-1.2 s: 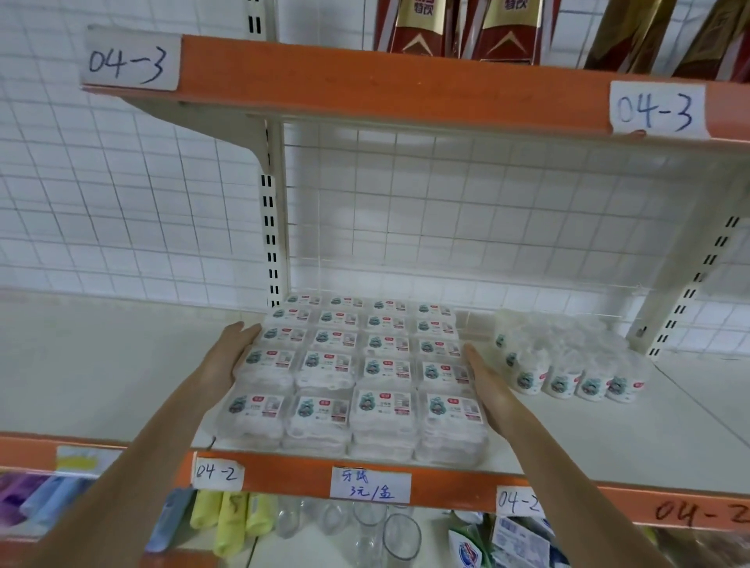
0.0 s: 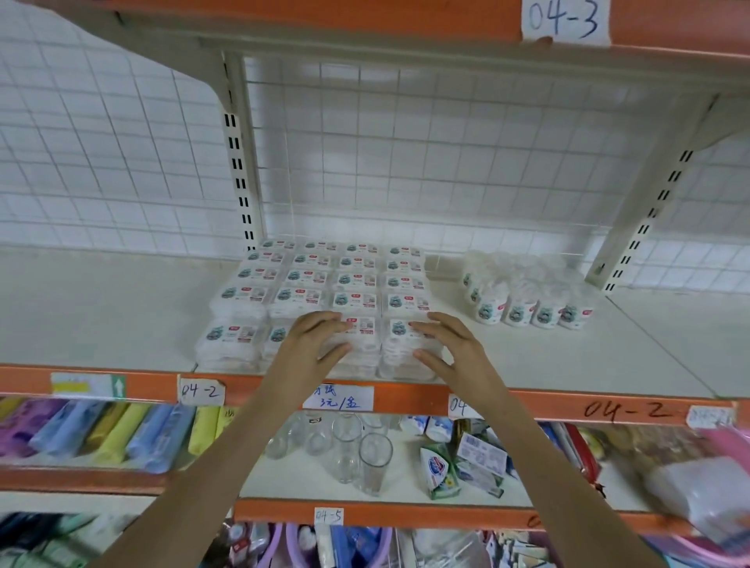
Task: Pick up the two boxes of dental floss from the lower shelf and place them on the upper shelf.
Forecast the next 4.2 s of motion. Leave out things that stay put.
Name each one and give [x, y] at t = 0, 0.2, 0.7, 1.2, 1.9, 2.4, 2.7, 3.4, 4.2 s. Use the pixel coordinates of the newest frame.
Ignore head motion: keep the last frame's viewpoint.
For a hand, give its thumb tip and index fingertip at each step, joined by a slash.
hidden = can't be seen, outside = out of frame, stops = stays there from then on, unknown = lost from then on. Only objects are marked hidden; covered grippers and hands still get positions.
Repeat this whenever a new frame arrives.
left hand: [343, 350]/[346, 328] [349, 350]/[349, 330] [344, 351]/[346, 325] [348, 349]/[351, 324] [363, 324]/[356, 294] [450, 276]/[449, 253] [510, 289]/[507, 275] [519, 288]/[515, 272] [567, 300]/[559, 279]
right hand: [416, 352]/[413, 326] [417, 352]/[413, 323] [407, 355]/[411, 314] [415, 340]/[435, 312] [432, 291]/[434, 293] [519, 284]/[510, 274] [544, 294]/[533, 285] [562, 276]/[551, 266] [588, 300]/[578, 288]

